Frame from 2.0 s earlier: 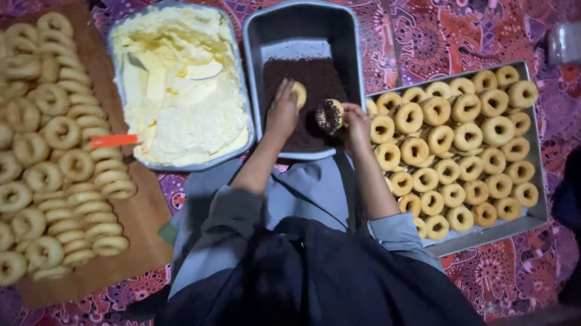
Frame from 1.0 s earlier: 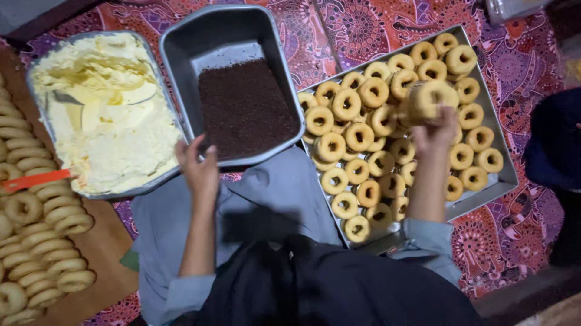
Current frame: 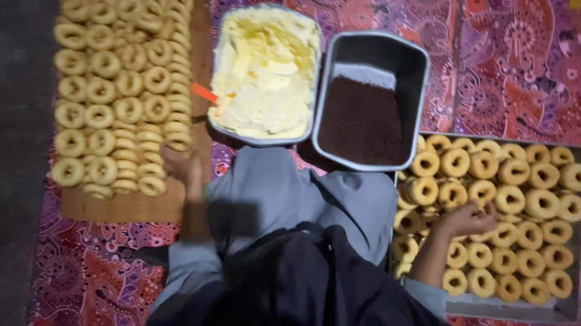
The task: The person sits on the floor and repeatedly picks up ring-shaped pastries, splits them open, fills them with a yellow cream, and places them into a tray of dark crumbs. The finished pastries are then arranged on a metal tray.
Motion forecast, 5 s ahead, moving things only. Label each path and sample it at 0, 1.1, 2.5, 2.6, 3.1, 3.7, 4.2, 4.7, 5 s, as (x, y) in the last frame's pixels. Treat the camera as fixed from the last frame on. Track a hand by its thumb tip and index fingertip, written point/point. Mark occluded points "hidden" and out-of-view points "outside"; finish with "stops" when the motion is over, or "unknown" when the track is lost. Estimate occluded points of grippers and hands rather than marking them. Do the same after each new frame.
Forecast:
ring pastry: (178, 143) (249, 158) (275, 151) (291, 148) (351, 109) (365, 124) (425, 210) (413, 213) (413, 213)
ring pastry: (177, 136) (260, 116) (284, 142) (328, 125) (369, 144) (358, 135) (409, 212) hidden hidden
ring pastry: (152, 186) (152, 186) (152, 186) (152, 186) (152, 186) (152, 186) (152, 186) (152, 186) (148, 170)
left hand: (192, 151)/(164, 149) (230, 151)/(244, 150) (262, 150)/(274, 141) (278, 146)/(290, 138) (351, 114)/(350, 109) (346, 126)/(355, 124) (288, 168)/(286, 158) (162, 189)/(138, 193) (164, 168)/(139, 171)
right hand: (481, 200)/(495, 201) (259, 132)/(252, 122) (291, 155)/(290, 143) (326, 141)/(329, 132) (388, 142)/(383, 134) (374, 130)/(384, 119) (427, 212)/(437, 210) (434, 203)/(458, 213) (379, 165)/(392, 160)

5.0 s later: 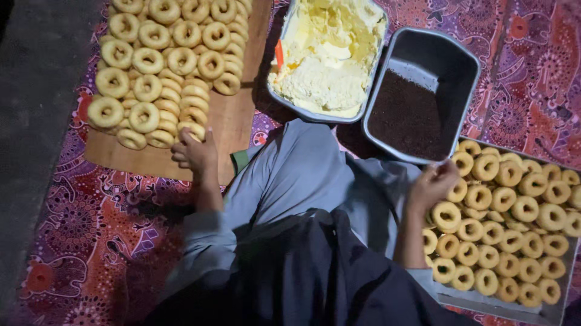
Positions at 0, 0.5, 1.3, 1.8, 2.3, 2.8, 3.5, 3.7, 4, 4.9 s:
ring pastry: (191, 132) (285, 178) (293, 131) (297, 125) (332, 132) (402, 110) (442, 143) (492, 200) (468, 228) (469, 226)
ring pastry: (192, 117) (292, 157) (309, 94) (336, 88) (347, 122) (428, 133) (431, 143) (487, 200) hidden hidden
ring pastry: hidden (193, 124) (193, 124) (193, 124) (193, 124) (193, 124) (193, 124) (193, 124) (193, 124) (239, 136)
ring pastry: hidden hidden (195, 112) (195, 112) (195, 112) (195, 112) (195, 112) (195, 112) (195, 112) (263, 140)
left hand: (208, 134)/(182, 132) (271, 158)/(278, 154) (276, 125)/(292, 121) (279, 126)/(293, 119) (323, 126)/(334, 121) (398, 114)/(399, 108) (405, 133)/(407, 128) (374, 138)/(375, 126) (280, 155)/(281, 150) (236, 135)/(225, 133)
right hand: (431, 166)/(445, 163) (292, 150)/(290, 145) (312, 117)/(311, 105) (320, 112)/(323, 102) (361, 133)/(364, 120) (434, 146)/(429, 134) (448, 149)/(443, 144) (486, 207)/(485, 206) (471, 228)/(468, 232) (371, 151)/(380, 139)

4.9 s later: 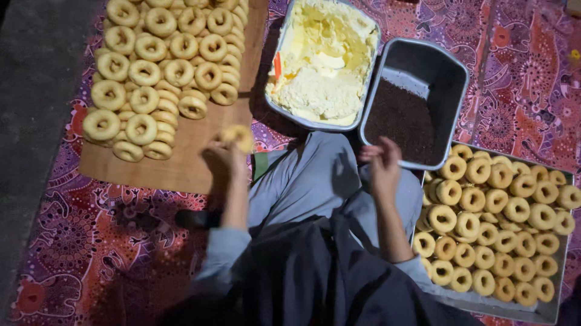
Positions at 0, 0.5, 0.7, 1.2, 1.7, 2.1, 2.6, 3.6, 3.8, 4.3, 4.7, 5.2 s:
ring pastry: (237, 139) (285, 157) (275, 157) (289, 138) (291, 138) (302, 140) (386, 118) (448, 153) (505, 216) (487, 223) (485, 221) (482, 220)
ring pastry: (261, 142) (297, 156) (317, 99) (323, 90) (322, 102) (317, 134) (413, 130) (438, 149) (503, 215) hidden hidden hidden
left hand: (234, 139)/(222, 136) (279, 147)/(276, 146) (260, 146)/(271, 144) (272, 133)/(282, 125) (273, 134)/(288, 125) (290, 136)/(305, 129) (388, 125)/(380, 124) (408, 133)/(408, 129) (348, 134)/(353, 131) (227, 134)/(230, 136) (198, 69)/(175, 67) (181, 64)/(157, 64)
right hand: (372, 152)/(380, 139) (303, 166)/(306, 148) (315, 117)/(316, 100) (314, 111)/(313, 98) (319, 115)/(318, 103) (331, 151)/(331, 136) (415, 136)/(417, 133) (461, 161)/(457, 156) (511, 220)/(508, 214) (499, 220)/(504, 234) (480, 178)/(491, 178) (435, 157)/(443, 151)

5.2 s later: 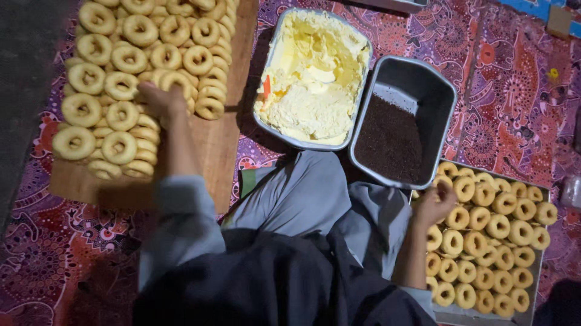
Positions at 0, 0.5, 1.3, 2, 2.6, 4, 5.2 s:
ring pastry: hidden (287, 169) (276, 154) (283, 154) (281, 155) (384, 139) (508, 259)
ring pastry: hidden (342, 183) (313, 110) (303, 125) (296, 137) (416, 169) (499, 255)
left hand: (174, 84)/(149, 83) (292, 172)/(286, 163) (279, 156)/(274, 155) (268, 153)/(282, 145) (262, 153)/(280, 145) (383, 144)/(379, 140) (275, 167)/(276, 163)
right hand: (432, 186)/(440, 181) (341, 188)/(341, 167) (311, 124)/(308, 111) (310, 149)/(306, 139) (305, 155)/(301, 144) (429, 175)/(425, 165) (519, 261)/(514, 257)

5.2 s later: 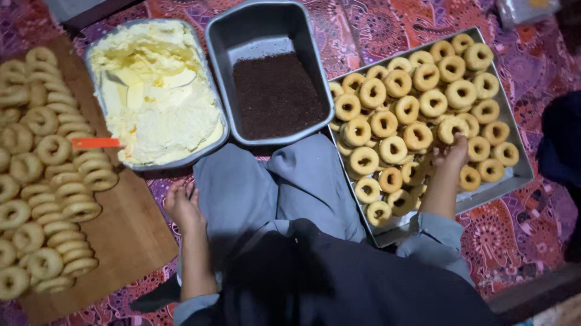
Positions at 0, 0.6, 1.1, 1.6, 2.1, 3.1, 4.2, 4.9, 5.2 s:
ring pastry: (452, 130) (431, 135) (427, 134) stops
ring pastry: (82, 211) (82, 211) (84, 202) (101, 195) (209, 199) (170, 179) (174, 189) (179, 194) (179, 199)
ring pastry: hidden hidden hidden hidden (221, 194) (145, 149) (147, 191) (161, 179) (169, 180)
left hand: (182, 187)/(181, 182) (110, 201)/(102, 203) (92, 195)/(79, 205) (107, 198)/(91, 214) (212, 192)/(203, 179) (155, 186)/(166, 171) (157, 187)/(171, 170) (158, 195)/(173, 178) (155, 196)/(172, 180)
right hand: (460, 127)/(456, 125) (440, 131)/(434, 130) (372, 122)/(378, 116) (227, 175)/(225, 168) (216, 183)/(212, 174) (159, 164)/(150, 154) (168, 200)/(150, 192) (174, 199)/(158, 190) (176, 201)/(164, 188)

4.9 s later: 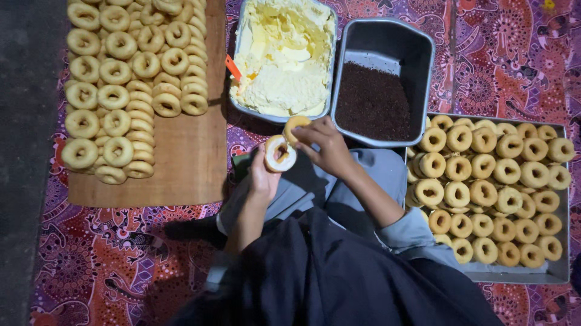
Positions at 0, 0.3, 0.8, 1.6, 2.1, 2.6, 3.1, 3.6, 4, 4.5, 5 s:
ring pastry: (280, 154) (279, 158) (281, 150) (309, 153) (345, 137) (361, 114) (397, 119) (551, 199) (525, 198) stops
ring pastry: (298, 129) (305, 133) (303, 150) (340, 143) (380, 127) (404, 125) (391, 122) (539, 197) hidden hidden hidden
left hand: (260, 147)/(277, 139) (259, 146)/(277, 140) (263, 148)/(282, 139) (296, 151)/(308, 144) (342, 136)/(345, 135) (357, 111)/(361, 112) (378, 116)/(387, 115) (244, 139)/(247, 138) (214, 182)/(211, 185) (204, 189)/(206, 187) (207, 185)/(205, 181)
right hand: (296, 152)/(292, 138) (300, 154)/(299, 138) (312, 166)/(310, 151) (347, 155)/(349, 141) (379, 131)/(380, 126) (410, 127)/(410, 119) (415, 120)/(418, 112) (557, 204)/(554, 202) (539, 196)/(531, 197) (532, 218)/(534, 221) (473, 175)/(478, 175)

